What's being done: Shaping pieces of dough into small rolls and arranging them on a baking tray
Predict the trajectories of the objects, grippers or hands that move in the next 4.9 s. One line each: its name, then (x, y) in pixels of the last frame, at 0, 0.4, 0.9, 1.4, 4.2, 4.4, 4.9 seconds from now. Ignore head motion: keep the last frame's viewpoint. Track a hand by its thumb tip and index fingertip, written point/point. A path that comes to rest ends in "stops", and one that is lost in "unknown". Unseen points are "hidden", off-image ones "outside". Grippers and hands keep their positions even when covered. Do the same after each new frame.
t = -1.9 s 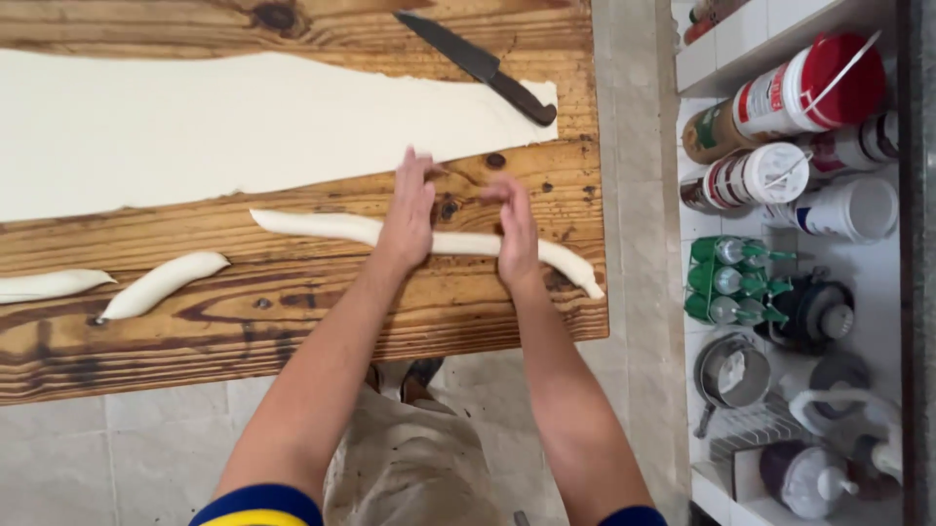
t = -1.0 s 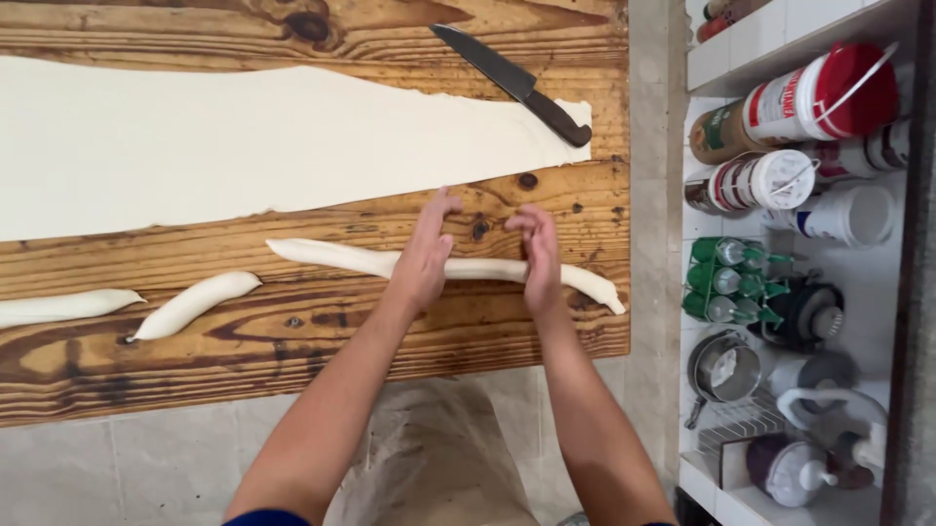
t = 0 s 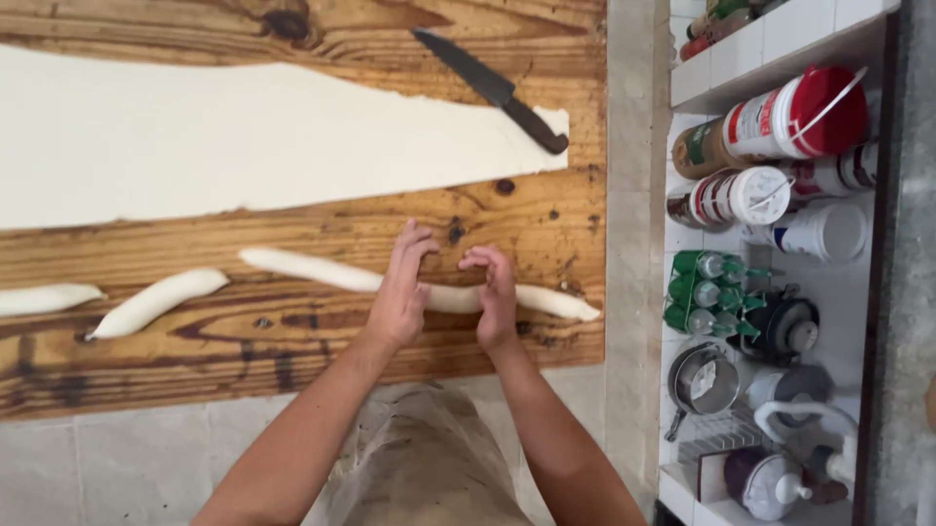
tapered dough piece: (310, 267) (320, 242) (317, 244) (306, 258) (310, 236) stops
short dough piece: (452, 298) (458, 264) (455, 283) (448, 293) (334, 347) (321, 323) (321, 323)
left hand: (429, 288)/(441, 245) (432, 226)/(440, 190) (433, 243)/(437, 200) (428, 256)/(432, 222) (288, 480)/(308, 406) outside/(153, 485) (54, 519)/(66, 498)
right hand: (484, 282)/(475, 248) (485, 223)/(481, 193) (477, 238)/(475, 201) (472, 259)/(465, 226) unknown

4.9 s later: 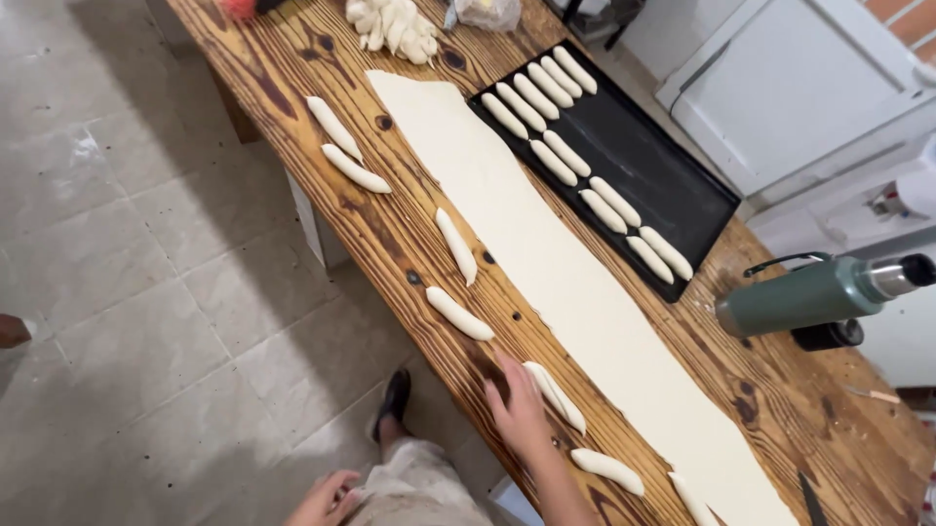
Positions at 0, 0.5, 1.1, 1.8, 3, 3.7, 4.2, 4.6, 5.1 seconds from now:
small dough roll: (354, 169) (354, 169) (333, 160) (324, 171) (575, 135) stops
small dough roll: (456, 244) (456, 244) (456, 244) (456, 244) (456, 244) (456, 244) (446, 236) (410, 195) (397, 196)
left hand: (357, 487)/(359, 476) (319, 249)/(320, 237) (313, 162)/(330, 149) (288, 176)/(308, 147) (560, 129)/(567, 129) (516, 139)/(523, 132) (428, 221)/(443, 225) (410, 196)/(434, 177) (382, 206)/(409, 185)
right hand: (488, 384)/(497, 350) (377, 251)/(390, 213) (346, 168)/(350, 154) (320, 193)/(349, 179) (589, 142)/(593, 139) (574, 183)/(583, 177) (449, 255)/(456, 239) (412, 201)/(442, 189) (403, 219)/(427, 208)

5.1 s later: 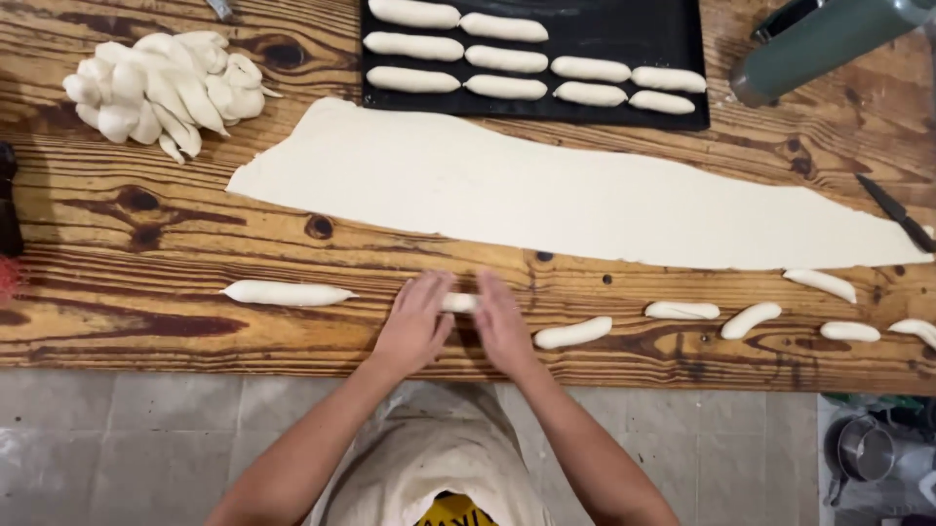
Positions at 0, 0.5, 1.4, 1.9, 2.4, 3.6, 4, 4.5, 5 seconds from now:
small dough roll: (459, 302) (455, 300) (510, 221) (589, 35) (581, 35) stops
small dough roll: (573, 333) (573, 333) (573, 333) (573, 333) (573, 333) (470, 309) (468, 306) (499, 314) (670, 61)
left hand: (446, 317)/(447, 274) (453, 325)/(449, 285) (502, 229)/(508, 212) (570, 37)/(574, 26) (559, 32)/(560, 5) (496, 335)/(494, 291) (501, 343)/(496, 292) (490, 324)/(495, 304) (652, 71)/(661, 57)
right hand: (478, 310)/(481, 274) (461, 328)/(473, 292) (543, 209)/(537, 187) (620, 31)/(614, 12) (621, 40)/(629, 10) (490, 325)/(501, 289) (487, 331)/(491, 295) (535, 315)/(529, 294) (707, 68)/(707, 46)

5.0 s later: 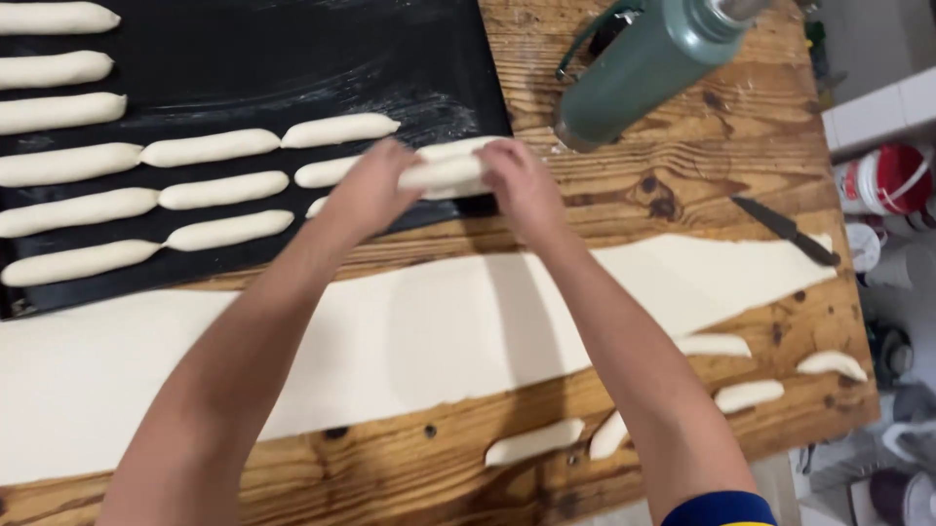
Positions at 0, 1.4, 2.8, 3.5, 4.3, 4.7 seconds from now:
dough roll with pointed ends: hidden outside outside outside outside (116, 481)
small dough roll: (442, 172) (444, 115) stops
left hand: (416, 196)/(426, 174) outside outside outside outside outside
right hand: (488, 177)/(472, 157) outside/(268, 512) outside outside outside outside

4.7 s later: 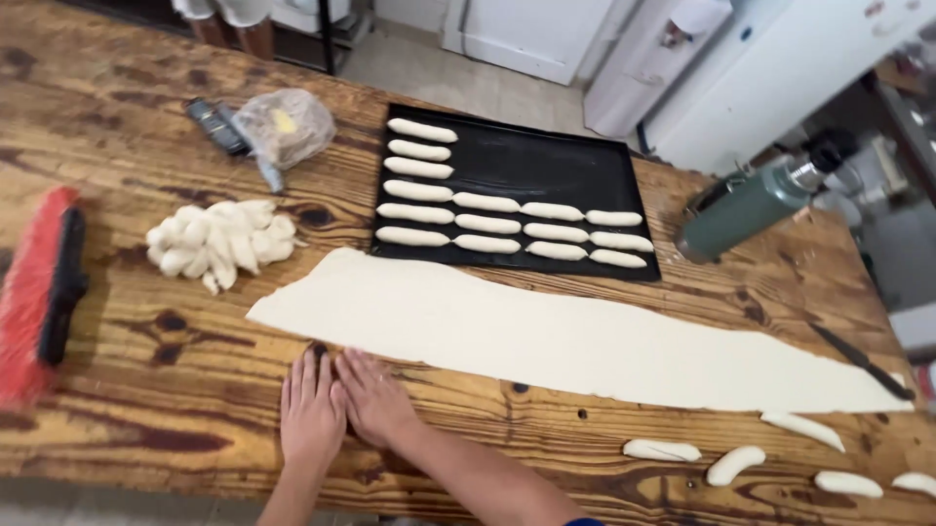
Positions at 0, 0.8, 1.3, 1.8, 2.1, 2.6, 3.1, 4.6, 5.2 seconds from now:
dough roll with pointed ends: (398, 360) (474, 238) (482, 185) (483, 178) stops
small dough roll: (661, 450) (661, 450) (661, 450) (661, 450) (661, 450) (661, 450) (661, 450) (658, 485) (665, 501)
left hand: (339, 393)/(325, 361) (467, 240)/(469, 220) (467, 180)/(469, 166) (469, 175)/(470, 158) (431, 276)/(428, 275) (517, 470)/(523, 456) (655, 498)/(648, 461) (656, 525)/(625, 486) (658, 521)/(651, 488)
right hand: (339, 398)/(340, 364) (503, 230)/(493, 222) (506, 189)/(507, 168) (513, 184)/(519, 170) (549, 310)/(540, 312) (577, 490)/(567, 471) (684, 499)/(692, 462) (691, 521)/(690, 477) (670, 520)/(662, 486)

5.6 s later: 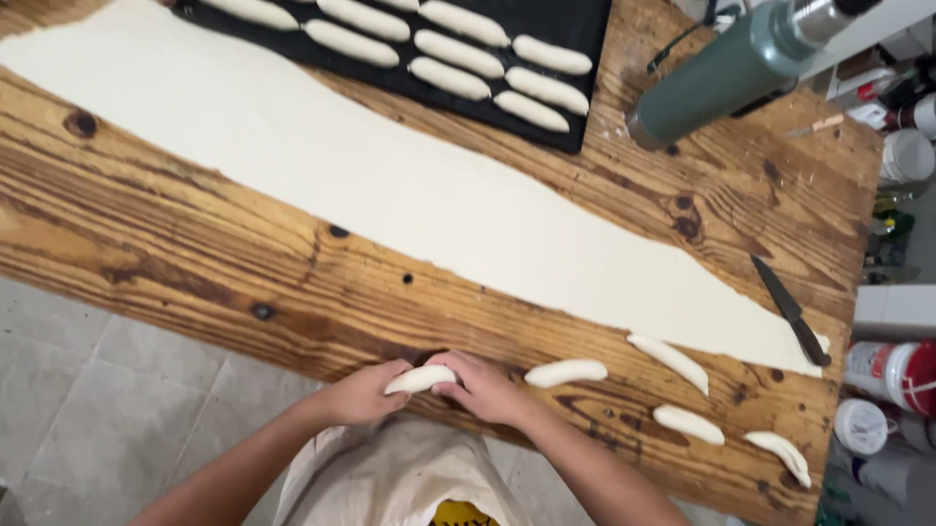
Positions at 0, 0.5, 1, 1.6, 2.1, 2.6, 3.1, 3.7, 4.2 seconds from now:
small dough roll: (420, 378) (462, 19) outside outside stops
small dough roll: (566, 371) (566, 371) (566, 371) (566, 371) (543, 362) (488, 311) (472, 340) (479, 346) (515, 145)
left hand: (408, 399)/(412, 382) (442, 40)/(449, 18) outside (393, 118)/(397, 89) (452, 336)/(465, 320) (498, 324)/(503, 278) (446, 384)/(448, 332) (463, 357)/(476, 334) (509, 138)/(523, 120)
right hand: (430, 386)/(425, 363) (483, 39)/(484, 11) (507, 7)/outside (561, 220)/(555, 201) (549, 359)/(550, 339) (489, 310)/(509, 277) (498, 380)/(520, 348) (485, 358)/(494, 332) (552, 147)/(551, 126)

